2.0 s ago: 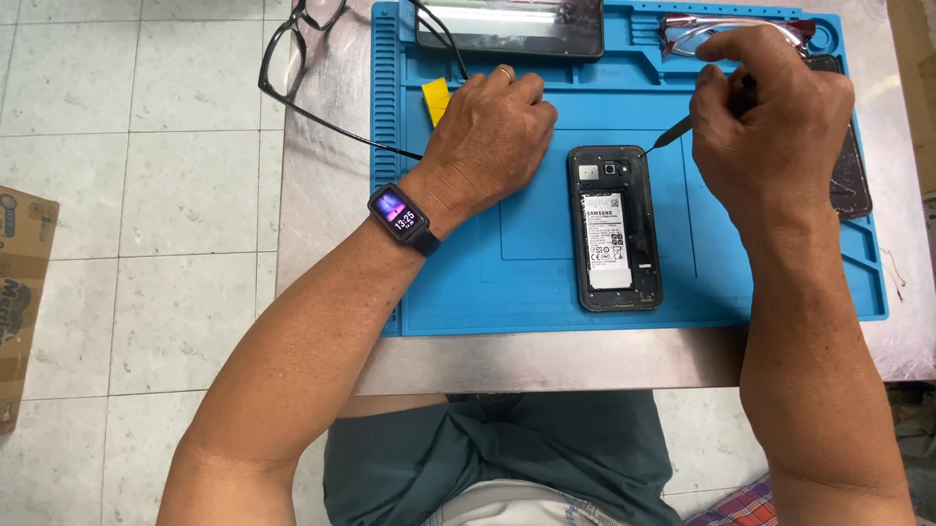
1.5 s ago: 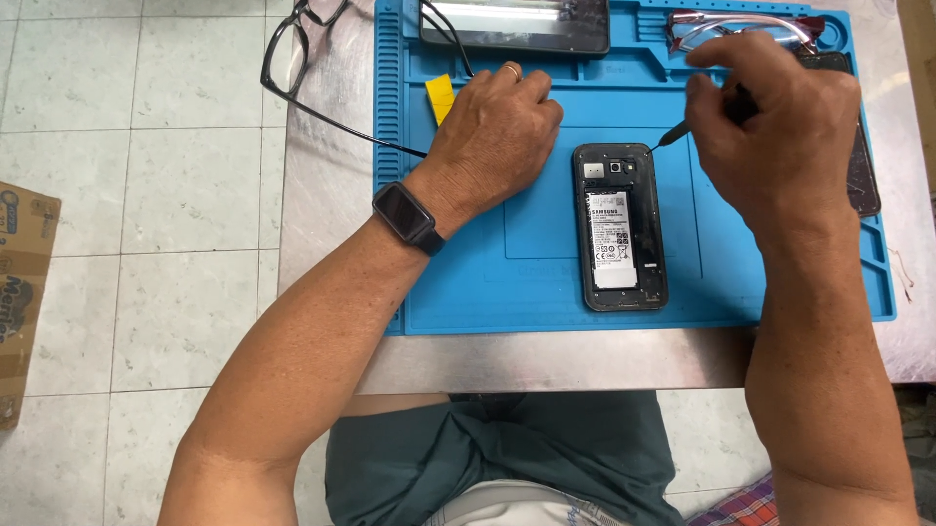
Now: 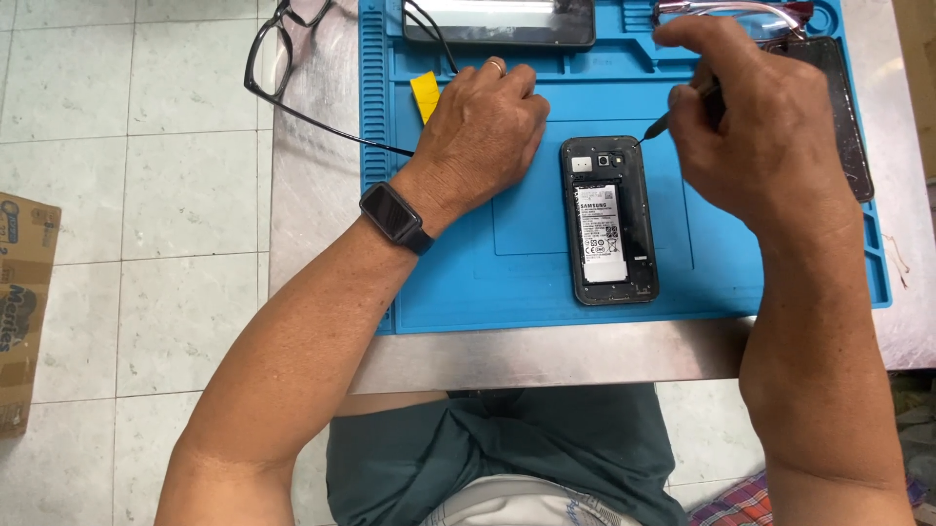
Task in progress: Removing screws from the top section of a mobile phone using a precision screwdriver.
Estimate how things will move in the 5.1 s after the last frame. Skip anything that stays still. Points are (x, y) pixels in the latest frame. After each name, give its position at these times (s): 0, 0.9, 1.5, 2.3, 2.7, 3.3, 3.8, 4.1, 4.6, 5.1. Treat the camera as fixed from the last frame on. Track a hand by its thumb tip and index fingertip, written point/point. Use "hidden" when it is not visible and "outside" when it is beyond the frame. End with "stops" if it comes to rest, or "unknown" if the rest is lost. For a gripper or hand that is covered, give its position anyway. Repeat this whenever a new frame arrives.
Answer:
left hand: (533, 106)/(513, 132) (535, 108)/(517, 131) (541, 120)/(533, 117) (537, 112)/(522, 124) (535, 110)/(513, 131) (533, 110)/(518, 125) (529, 106)/(516, 129) (529, 105)/(514, 131) (539, 126)/(532, 126) (542, 131)/(542, 123)
right hand: (686, 84)/(668, 34) (688, 109)/(659, 32) (657, 72)/(686, 26) (681, 79)/(680, 40) (679, 79)/(665, 39) (689, 78)/(687, 29) (693, 75)/(683, 32) (694, 86)/(673, 31) (686, 81)/(680, 51) (690, 87)/(676, 64)

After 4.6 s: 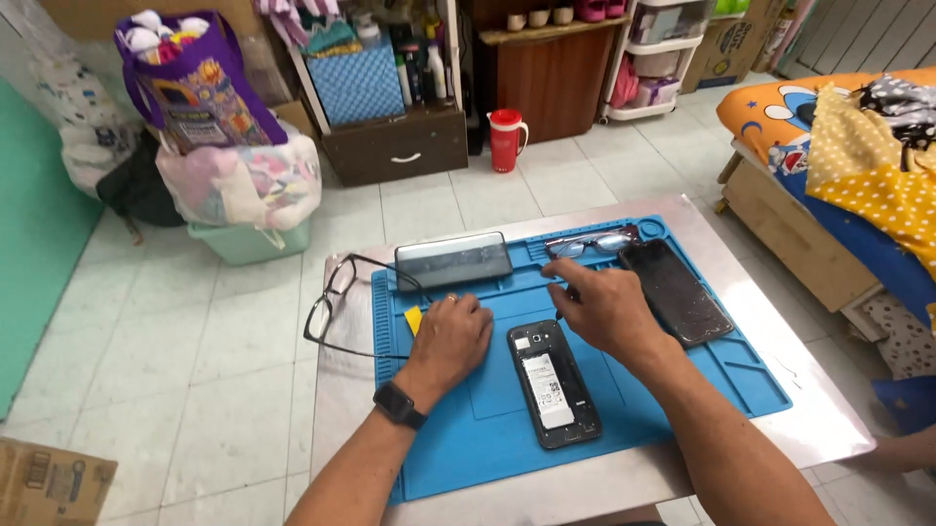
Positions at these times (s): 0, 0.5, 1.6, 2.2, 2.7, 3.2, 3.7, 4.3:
gold and black precision screwdriver: (566, 297) (570, 299) (567, 300) (570, 295) (572, 290) (559, 294) (532, 312) (526, 313)
right hand: (556, 285)/(545, 272) (560, 288)/(547, 278) (566, 297)/(546, 282) (564, 287)/(545, 268) (552, 286)/(539, 257) (544, 282)/(540, 267) (520, 301)/(516, 286) (519, 305)/(508, 286)

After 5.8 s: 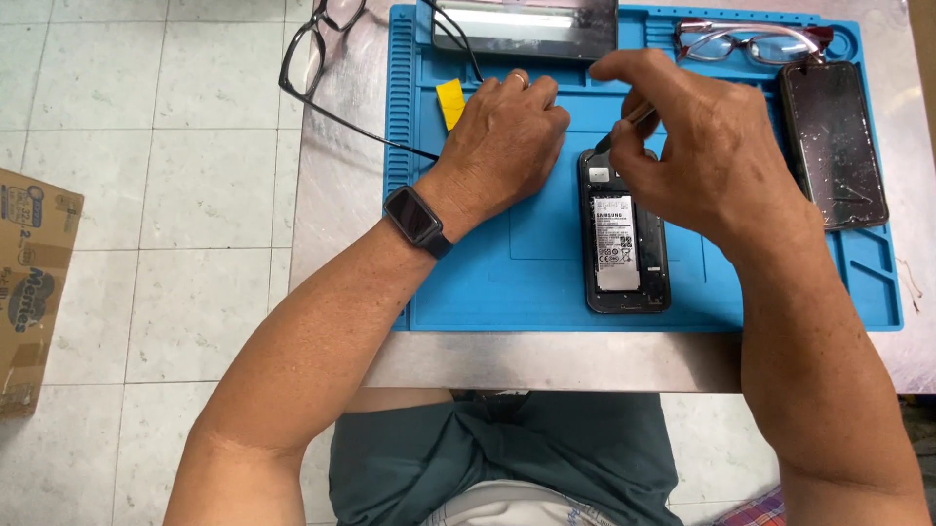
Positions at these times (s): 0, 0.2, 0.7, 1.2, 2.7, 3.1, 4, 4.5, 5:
gold and black precision screwdriver: (629, 123) (641, 120) (640, 123) (635, 124) hidden (608, 131) (608, 125) (627, 120) (652, 103)
right hand: (623, 122)/(601, 74) (627, 105)/(620, 68) (637, 84)/(625, 60) (622, 93)/(612, 68) (606, 112)/(568, 96) (608, 106)/(579, 79) (589, 92)/(583, 70) (630, 85)/(605, 56) (666, 90)/(636, 48)

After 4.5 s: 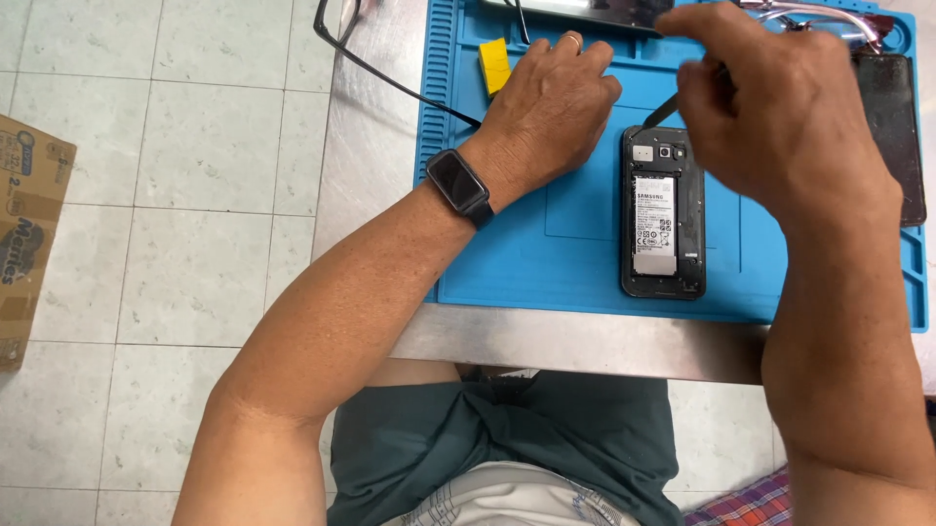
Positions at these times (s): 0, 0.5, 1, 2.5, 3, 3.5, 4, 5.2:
gold and black precision screwdriver: (687, 95) (714, 79) (713, 84) (634, 122) (651, 127) (656, 132) (658, 126) (640, 127)
left hand: (599, 91)/(590, 107) (597, 95)/(591, 103) (601, 94)/(584, 111) (670, 123)/(618, 143) (664, 122)/(648, 133) (644, 118)/(621, 144) (656, 123)/(637, 148) (639, 129)/(620, 146)
right hand: (696, 58)/(672, 24) (733, 66)/(706, 18) (708, 45)/(705, 37) (659, 96)/(670, 45) (692, 72)/(687, 61) (694, 77)/(682, 95) (697, 72)/(691, 79) (681, 82)/(670, 94)

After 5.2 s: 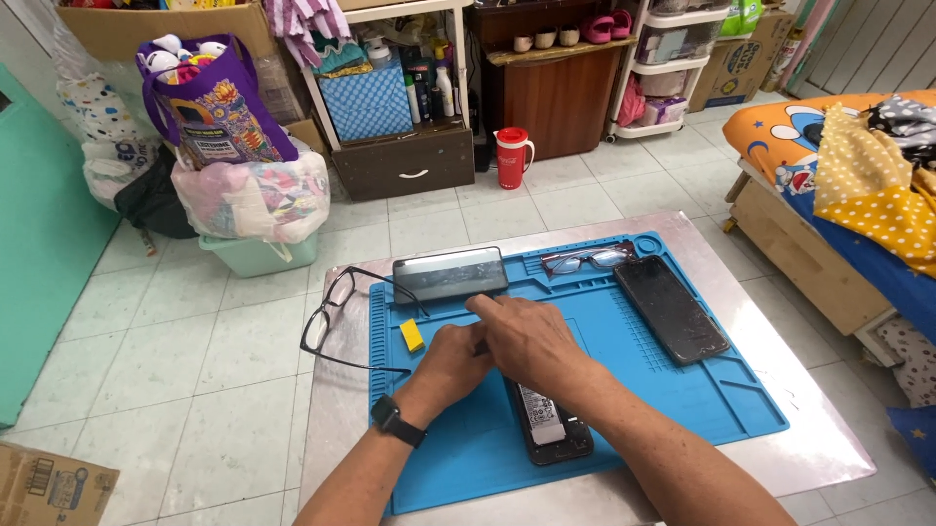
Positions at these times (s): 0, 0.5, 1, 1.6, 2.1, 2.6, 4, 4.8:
gold and black precision screwdriver: (481, 346) (484, 348) (504, 336) (528, 320) (546, 317) (542, 342) (533, 324) (518, 323)
left hand: (499, 343)/(495, 355) (504, 340)/(497, 355) (520, 368)/(498, 348) (523, 375)/(496, 355) (521, 365)/(494, 347) (514, 361)/(490, 346) (513, 370)/(486, 361) (507, 368)/(486, 363)
right hand: (492, 318)/(489, 325) (496, 320)/(492, 318) (508, 309)/(498, 290) (517, 321)/(515, 283) (537, 307)/(541, 289) (539, 324)/(536, 298) (527, 314)/(532, 321) (507, 326)/(503, 315)

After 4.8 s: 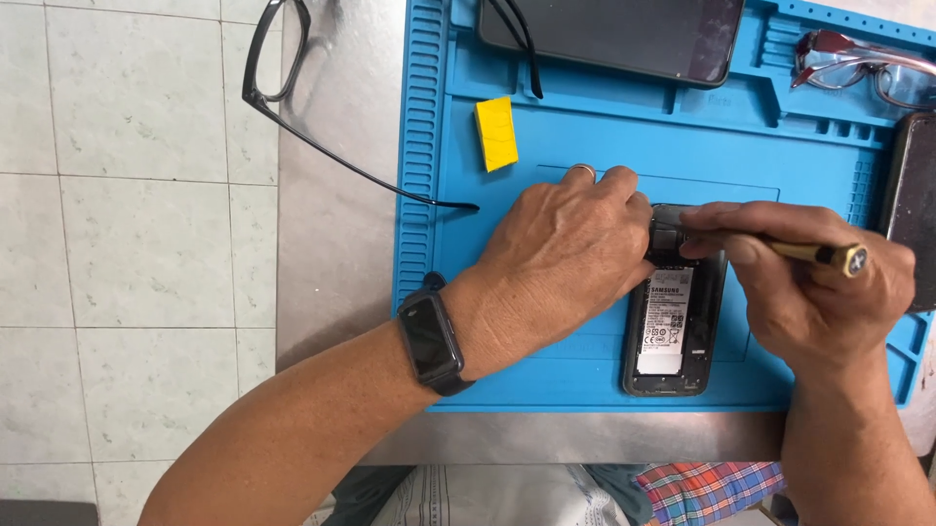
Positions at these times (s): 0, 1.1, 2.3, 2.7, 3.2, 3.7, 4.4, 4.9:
gold and black precision screwdriver: (772, 247) (764, 254) (753, 248) (758, 239) (699, 251) (723, 259) (759, 272) hidden
left hand: (647, 256)/(616, 235) (642, 254)/(614, 235) (668, 235)/(649, 227) (645, 214)/(637, 237) (643, 250)/(644, 217) (631, 238)/(617, 246) (655, 227)/(665, 210) (662, 211)/(640, 217)
right hand: (735, 234)/(738, 206) (731, 240)/(753, 182) (716, 244)/(756, 144) (718, 210)/(784, 180) (728, 229)/(762, 205) (758, 216)/(759, 203) (774, 231)/(807, 182) (760, 242)/(803, 210)

